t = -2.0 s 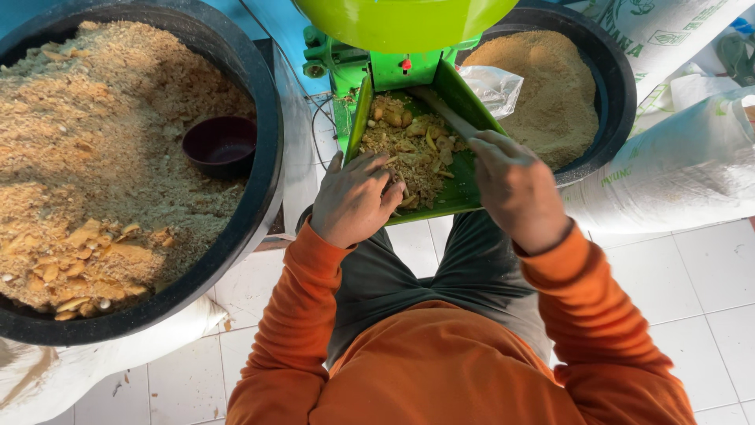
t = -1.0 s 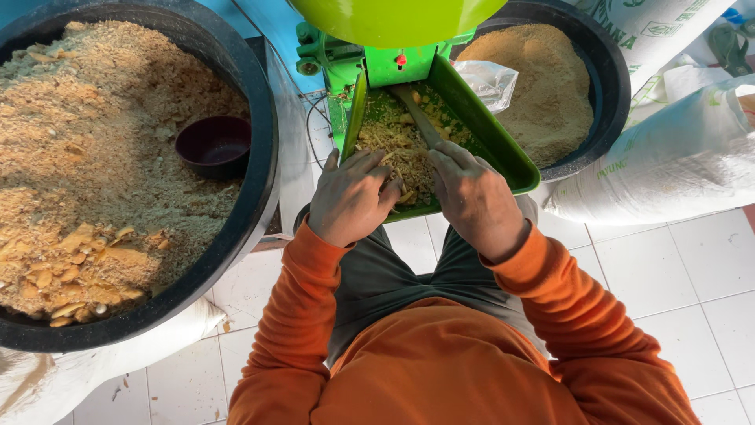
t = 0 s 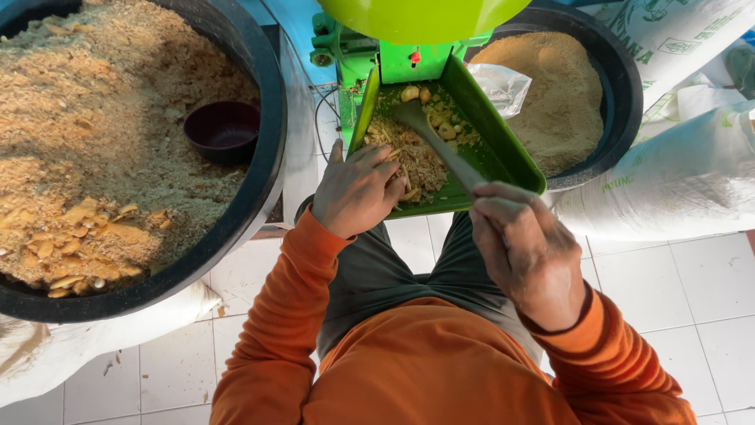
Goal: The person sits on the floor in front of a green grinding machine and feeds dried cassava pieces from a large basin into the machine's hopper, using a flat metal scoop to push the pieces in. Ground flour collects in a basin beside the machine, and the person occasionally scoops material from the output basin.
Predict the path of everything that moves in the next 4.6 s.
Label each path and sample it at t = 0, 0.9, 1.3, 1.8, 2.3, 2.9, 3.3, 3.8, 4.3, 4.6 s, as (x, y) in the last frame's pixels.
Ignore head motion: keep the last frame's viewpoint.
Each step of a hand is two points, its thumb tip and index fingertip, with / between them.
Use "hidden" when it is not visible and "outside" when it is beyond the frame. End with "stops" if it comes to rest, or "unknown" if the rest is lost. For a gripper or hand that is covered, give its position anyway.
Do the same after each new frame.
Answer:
wooden spatula: (444, 150) (521, 162) (469, 129) (470, 136) (444, 118) (445, 124) (415, 136) (448, 168) (428, 148) (429, 135)
left hand: (400, 182)/(391, 170) (402, 186)/(392, 176) (402, 185)/(392, 175) (403, 186)/(391, 176) (403, 184)/(390, 182) (406, 185)/(390, 186) (408, 185)/(390, 190) (411, 180)/(387, 188) stops
right hand: (475, 206)/(484, 199) (594, 224)/(604, 202) (499, 183)/(499, 172) (502, 199)/(499, 179) (467, 161)/(461, 141) (481, 176)/(477, 162) (459, 186)/(457, 174) (513, 217)/(513, 195) (475, 204)/(477, 193) (453, 191)/(452, 176)

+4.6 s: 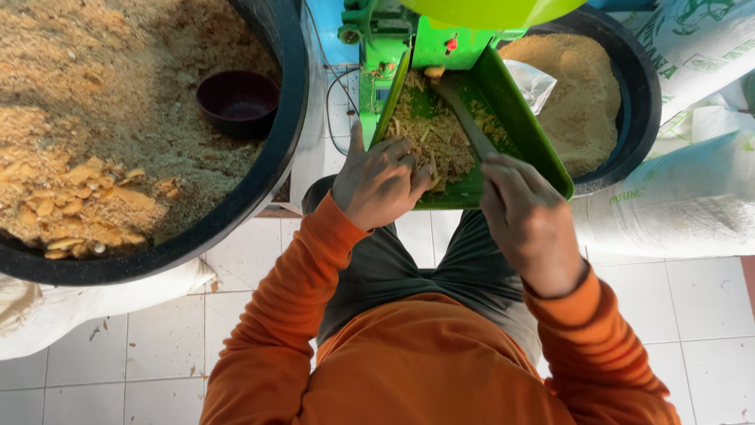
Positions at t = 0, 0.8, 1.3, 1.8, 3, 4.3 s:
wooden spatula: (467, 125) (467, 118) (492, 180) (469, 143) (460, 146) (494, 118)
left hand: (425, 170)/(404, 174) (425, 171)/(411, 169) (421, 169)/(407, 166) (421, 168)/(408, 166) (426, 166)/(411, 171) (405, 167)/(401, 159)
right hand: (486, 186)/(487, 170) (485, 169)/(484, 155) (561, 248)/(571, 227) (487, 197)/(496, 188) (492, 212)/(497, 196) (506, 172)/(510, 158)

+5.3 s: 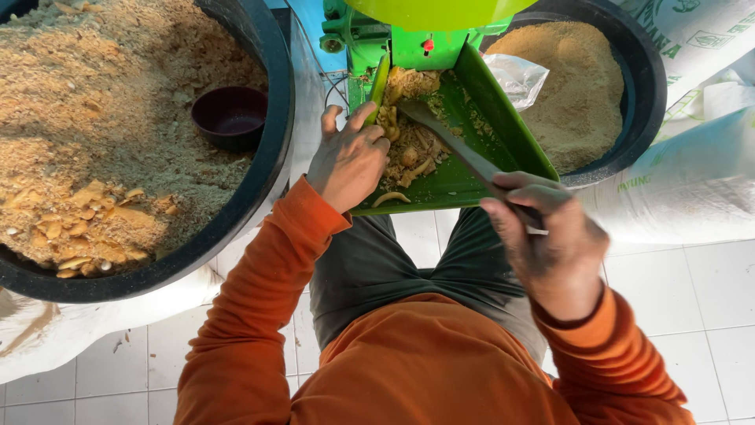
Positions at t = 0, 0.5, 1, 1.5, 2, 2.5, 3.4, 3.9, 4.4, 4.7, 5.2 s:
wooden spatula: (460, 149) (447, 138) (447, 131) (444, 136) (482, 128) (489, 129) (485, 148) (431, 152) (433, 129) (445, 127) (502, 149)
left hand: (377, 156)/(378, 156) (380, 141)/(392, 136) (380, 142)/(400, 125) (395, 149)/(402, 141) (397, 151)/(397, 151) (388, 125)/(395, 119) (373, 164)/(364, 176) (373, 180)/(371, 177) (377, 165)/(372, 175) (375, 158)/(372, 167) (391, 90)/(388, 96)
right hand: (477, 196)/(512, 184) (458, 187)/(482, 187) (457, 183)/(473, 182) (460, 196)/(476, 194) (514, 187)/(532, 183) (506, 178)/(523, 178) (542, 203)/(562, 198) (460, 212)/(476, 208) (453, 193)/(465, 191) (459, 182)/(472, 178) (547, 212)/(569, 211)

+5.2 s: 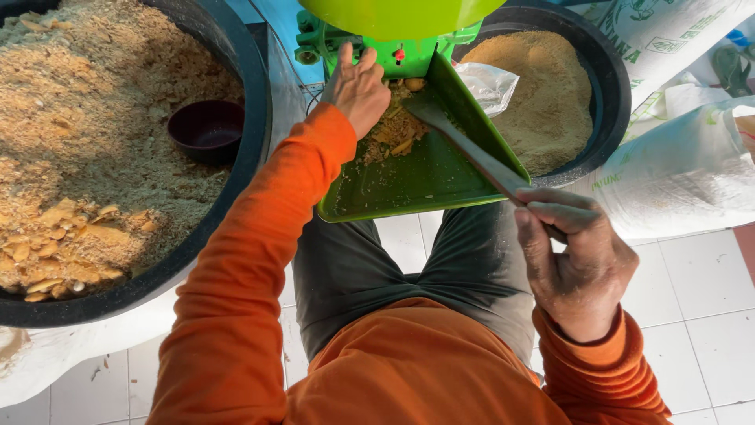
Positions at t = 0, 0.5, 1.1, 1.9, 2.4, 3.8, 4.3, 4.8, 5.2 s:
wooden spatula: (472, 151) (416, 136) (466, 136) (488, 177) (462, 185) (449, 134) (441, 131) (460, 138) (445, 134)
dark maroon bowl: (206, 131) (206, 131) (206, 131) (206, 131) (206, 131) hidden (218, 115) (219, 90) (220, 119)
left hand: (368, 100)/(364, 105) (369, 171)/(372, 156) (374, 176)/(376, 152) (297, 163)/(296, 143) (167, 101)/(158, 111) unknown
right hand: (518, 210)/(538, 208) (437, 189)/(450, 185) (499, 179)/(514, 180) (567, 217)/(582, 215) (539, 203)/(552, 193) (512, 199)/(536, 195) (498, 187)/(521, 187) (526, 204)/(548, 200) (507, 193)/(530, 189)

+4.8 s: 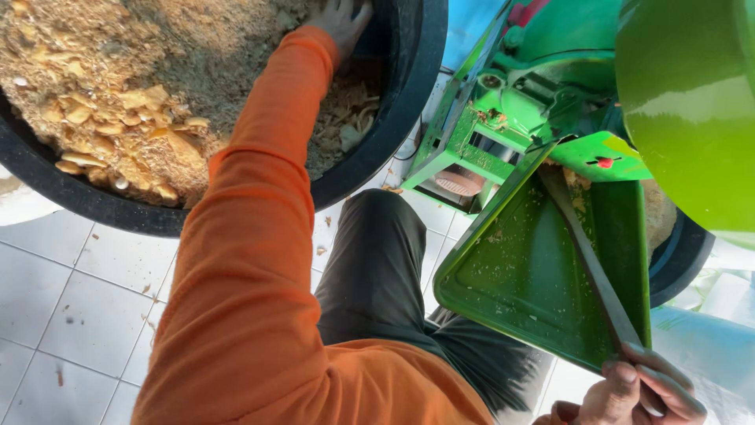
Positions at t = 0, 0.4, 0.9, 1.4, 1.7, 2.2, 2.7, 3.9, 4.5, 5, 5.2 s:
wooden spatula: (589, 256) (588, 254) (591, 252) (603, 269) (615, 288) (656, 349) (729, 383) outside outside outside outside
dark maroon bowl: (370, 35) (351, 65) (322, 57) (300, 35) (297, 35) (409, 67) (547, 168) (647, 227) (621, 241) (608, 244) (564, 207)
left hand: (347, 47)/outside (342, 79)/(350, 39) (294, 53)/(282, 35) (265, 23)/(268, 29) (258, 30)/(272, 23) (357, 56)/(386, 50) (519, 162)/(535, 128) (649, 280)/(705, 219) (604, 297)/(658, 266) (563, 327)/(600, 287) (541, 304)/(528, 249)
right hand: (626, 376)/(639, 378) (625, 365)/(643, 370) (625, 358)/(637, 363) (651, 371)/(662, 377) (674, 394)/(680, 399) outside outside outside outside outside outside

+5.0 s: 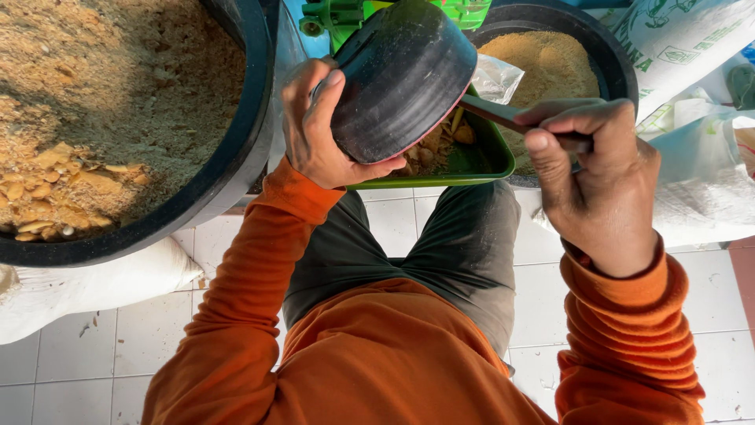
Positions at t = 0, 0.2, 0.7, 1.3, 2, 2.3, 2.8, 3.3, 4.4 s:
wooden spatula: (501, 114) (515, 112) (455, 99) (415, 94) (406, 92) (404, 103) (485, 95) (455, 93) (469, 96)
dark maroon bowl: (399, 81) (350, 73) (158, 95) (211, 84) stops
left hand: (403, 159)/(332, 84) (364, 145)/(269, 83) (108, 70)/(92, 119) (397, 145)/(405, 121) (409, 161)/(409, 145) (409, 161)/(408, 144) (403, 161)/(413, 152) (388, 135)/(391, 108) (409, 130)/(404, 103)
right hand: (546, 131)/(577, 128) (567, 134)/(601, 133) (489, 136)/(523, 126) (458, 131)/(480, 127) (446, 124)/(468, 119) (434, 137)/(453, 130) (550, 132)/(581, 137) (495, 125)/(514, 121) (519, 124)/(542, 119)

